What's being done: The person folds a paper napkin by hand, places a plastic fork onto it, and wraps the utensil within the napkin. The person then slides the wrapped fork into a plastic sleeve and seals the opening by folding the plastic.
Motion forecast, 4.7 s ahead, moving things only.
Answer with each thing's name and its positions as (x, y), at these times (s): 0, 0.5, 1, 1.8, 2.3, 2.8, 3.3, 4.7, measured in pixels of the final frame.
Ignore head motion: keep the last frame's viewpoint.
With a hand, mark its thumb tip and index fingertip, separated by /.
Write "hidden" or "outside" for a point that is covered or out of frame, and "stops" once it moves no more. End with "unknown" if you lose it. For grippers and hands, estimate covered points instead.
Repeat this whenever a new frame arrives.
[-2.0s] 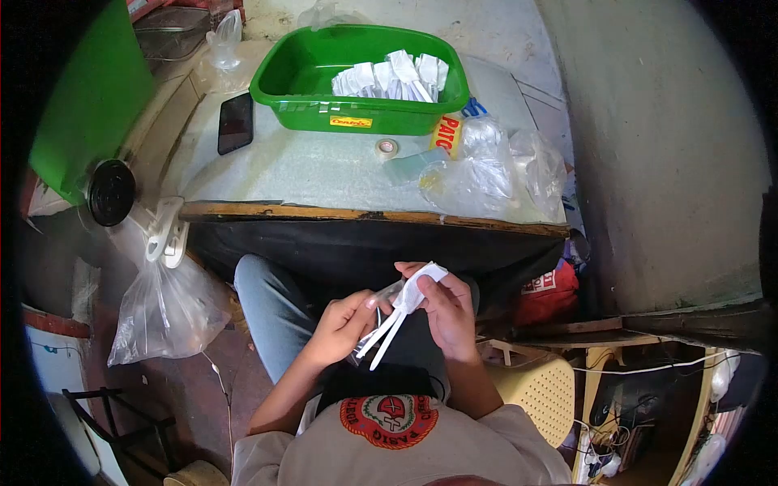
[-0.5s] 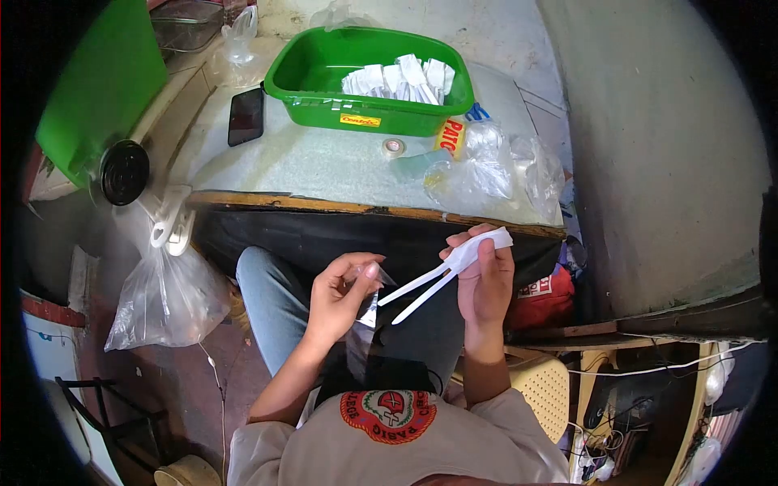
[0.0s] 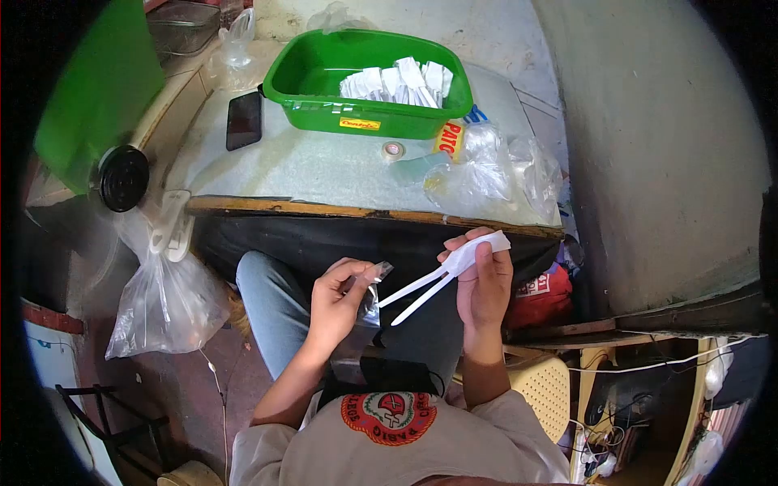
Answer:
napkin-wrapped white plastic cutlery: (450, 267) (438, 263) (451, 265) (459, 249) (449, 245) (457, 244) (481, 232) (463, 237)
clear plastic sleeve: (366, 316) (366, 308) (368, 307) (382, 305) (384, 310) (392, 295) (394, 290) (391, 311)
left hand: (376, 274)/(379, 270) (375, 273)/(378, 269) (380, 277)/(384, 273) (393, 286)/(400, 282) (407, 290)/(407, 279) (415, 281)/(418, 261) (398, 272)/(400, 263) (409, 289)/(405, 280)
right hand: (487, 245)/(468, 234) (474, 238)/(454, 231) (491, 237)/(470, 225) (499, 220)/(477, 211) (485, 218)/(464, 210) (501, 214)/(478, 208) (529, 207)/(503, 197) (506, 200)/(481, 194)

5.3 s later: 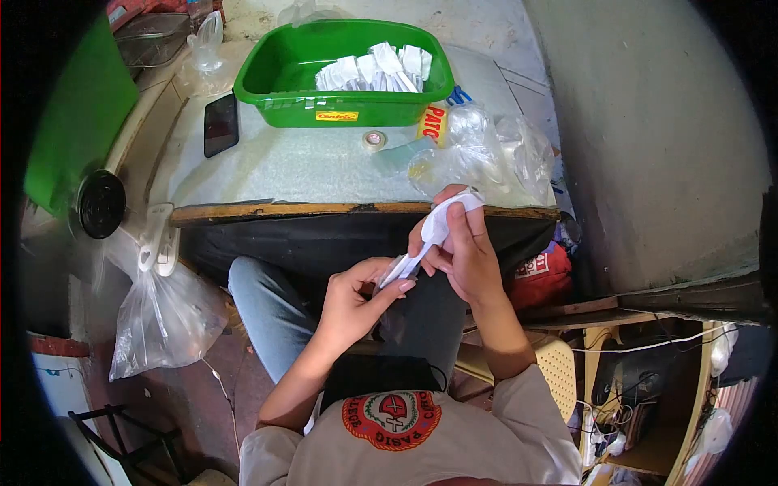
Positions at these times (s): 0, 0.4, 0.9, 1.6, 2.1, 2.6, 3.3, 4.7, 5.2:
napkin-wrapped white plastic cutlery: (423, 247) (417, 253) (416, 256) (415, 256) (414, 255) (413, 255) (412, 262) stops
clear plastic sleeve: (388, 307) (393, 319) (392, 309) (377, 304) (376, 301) (379, 290) stops
left hand: (406, 284)/(405, 267) (409, 280)/(406, 259) (406, 277)/(406, 255) (407, 278)/(406, 254) (411, 277)/(397, 242) (409, 275)/(411, 239) (409, 279)/(414, 248) (394, 258)/(392, 250) (383, 251)/(388, 251)
right hand: (459, 200)/(434, 199) (446, 217)/(427, 212) (446, 222)/(430, 217) (443, 221)/(429, 215) (442, 219)/(429, 209) (441, 221)/(427, 216) (425, 244)/(418, 227) stops

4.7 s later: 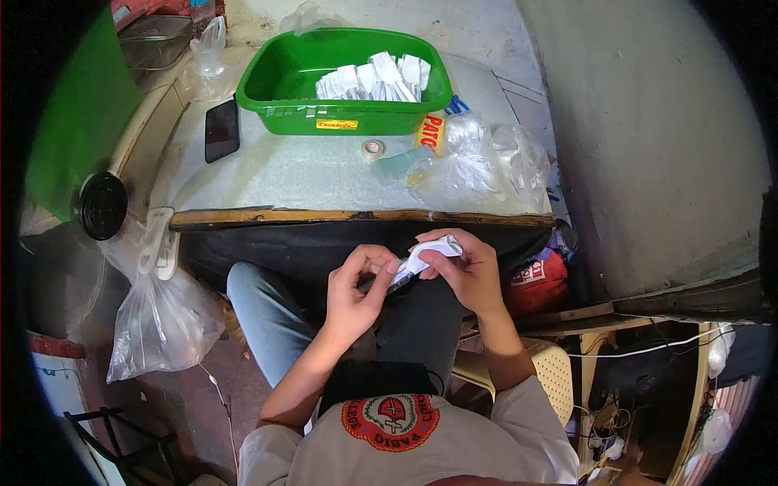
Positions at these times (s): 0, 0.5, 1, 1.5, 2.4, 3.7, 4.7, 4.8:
napkin-wrapped white plastic cutlery: (407, 269) (406, 268) (407, 267) (404, 270) (383, 261) (386, 258) (372, 261) (370, 259)
clear plastic sleeve: (384, 295) (381, 297) (380, 298) (365, 300) (400, 296) (409, 281) (385, 285) (386, 282)
left hand: (393, 265)/(391, 257) (382, 258)/(387, 258) (393, 265)/(391, 262) (400, 267)/(395, 252) (377, 247)/(392, 241) (375, 253)/(385, 243) (362, 252)/(371, 243) (359, 251)/(368, 243)
right hand: (424, 254)/(420, 236) (421, 253)/(419, 236) (422, 251)/(419, 235) (416, 257)/(412, 242) (411, 263)/(419, 253) (393, 266)/(402, 256) (382, 264)/(388, 257) (380, 267)/(385, 257)

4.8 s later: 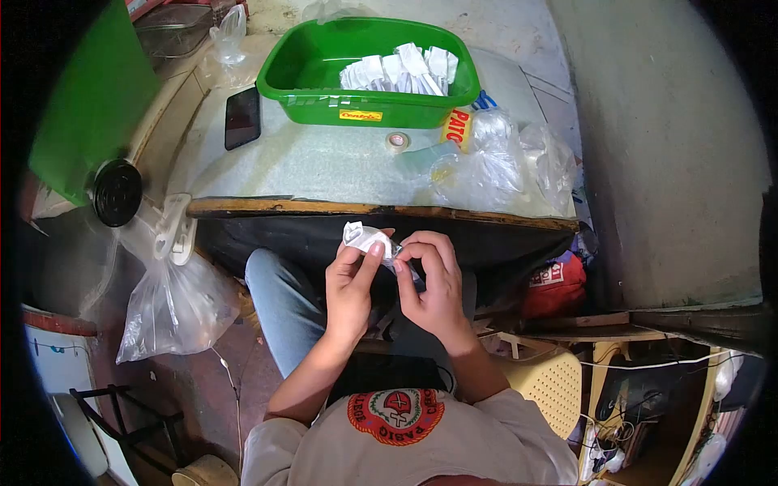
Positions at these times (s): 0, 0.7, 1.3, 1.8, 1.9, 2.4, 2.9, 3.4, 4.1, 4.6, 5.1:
napkin-wrapped white plastic cutlery: (389, 256) (391, 256) (388, 268) (385, 262) (386, 264) (386, 280) (385, 286) (386, 281) (389, 263) (384, 259) (382, 255)
clear plastic sleeve: (404, 281) (410, 284) (387, 291) (364, 280) (364, 278) (360, 273) (353, 266) (352, 283) (374, 272) (375, 268) (377, 262)
left hand: (378, 248)/(388, 239) (383, 248)/(392, 240) (389, 274)/(391, 251) (393, 272)/(378, 232) (393, 269)/(378, 236) (394, 286)/(389, 262) (395, 298)/(397, 285) (405, 284)/(396, 259) (408, 266)/(401, 241) (399, 261)/(406, 255) (400, 254)/(401, 239)
right hand: (399, 265)/(405, 255) (400, 251)/(405, 241) (389, 252)/(380, 240) (407, 254)/(401, 242) (410, 260)/(403, 248) (420, 303)/(409, 298) (411, 318)/(408, 316) (421, 285)/(424, 272) (408, 254)/(414, 247) (407, 247)/(413, 238) (399, 251)/(401, 241)

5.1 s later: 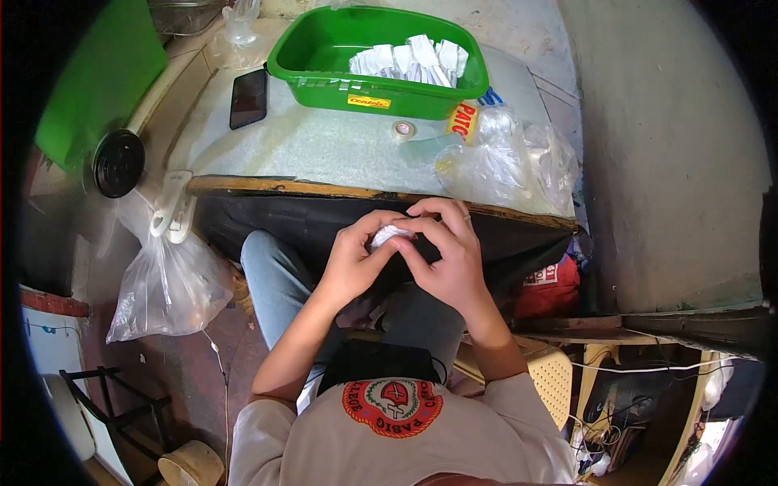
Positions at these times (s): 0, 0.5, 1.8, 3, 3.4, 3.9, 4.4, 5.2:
napkin-wrapped white plastic cutlery: (385, 238) (391, 248) (395, 278) (423, 259) (435, 285) (422, 299) (427, 295) (431, 277)
clear plastic sleeve: (379, 245) (390, 248) (402, 267) (428, 256) (439, 280) (434, 293) (436, 289) (445, 272)
left hand: (403, 239)/(404, 225) (410, 249)/(412, 225) (426, 258)/(434, 258) (390, 273)/(397, 254) (452, 293)/(464, 276) (443, 303)/(456, 291) (450, 295)/(462, 280) (449, 283)/(451, 275)
right hand: (403, 235)/(406, 225) (415, 230)/(418, 224) (443, 232)/(451, 228) (462, 221)/(467, 226) (459, 264)/(462, 256) (487, 287)/(494, 272) (477, 267)/(478, 261) (476, 271)/(483, 246)

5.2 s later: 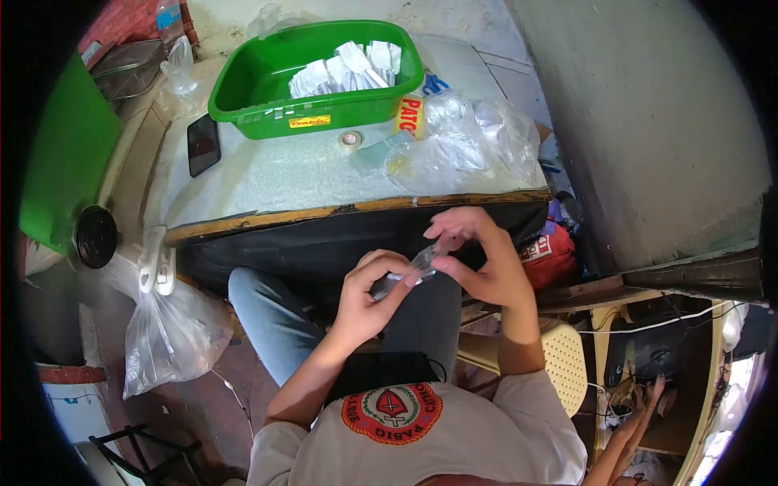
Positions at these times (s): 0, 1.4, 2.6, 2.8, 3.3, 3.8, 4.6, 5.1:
napkin-wrapped white plastic cutlery: (391, 283) (392, 291) (382, 285) (372, 288) (373, 285) (379, 284) (382, 280) (385, 279)
clear plastic sleeve: (404, 275) (394, 282) (380, 296) (372, 299) (372, 290) (378, 277) (380, 272) (386, 270)
left hand: (414, 284)/(414, 276) (386, 261)/(377, 244) (370, 270)/(389, 263) (367, 276)/(382, 266) (373, 277)/(381, 264) (368, 272)/(387, 271) (379, 295)/(386, 259) (377, 296)/(368, 243)
right hand: (434, 268)/(434, 242) (417, 263)/(406, 263) (385, 328)/(369, 319) (385, 350)/(371, 340) (379, 345)/(374, 340) (380, 300)/(374, 290) (386, 287)/(393, 267) (384, 289)/(385, 277)

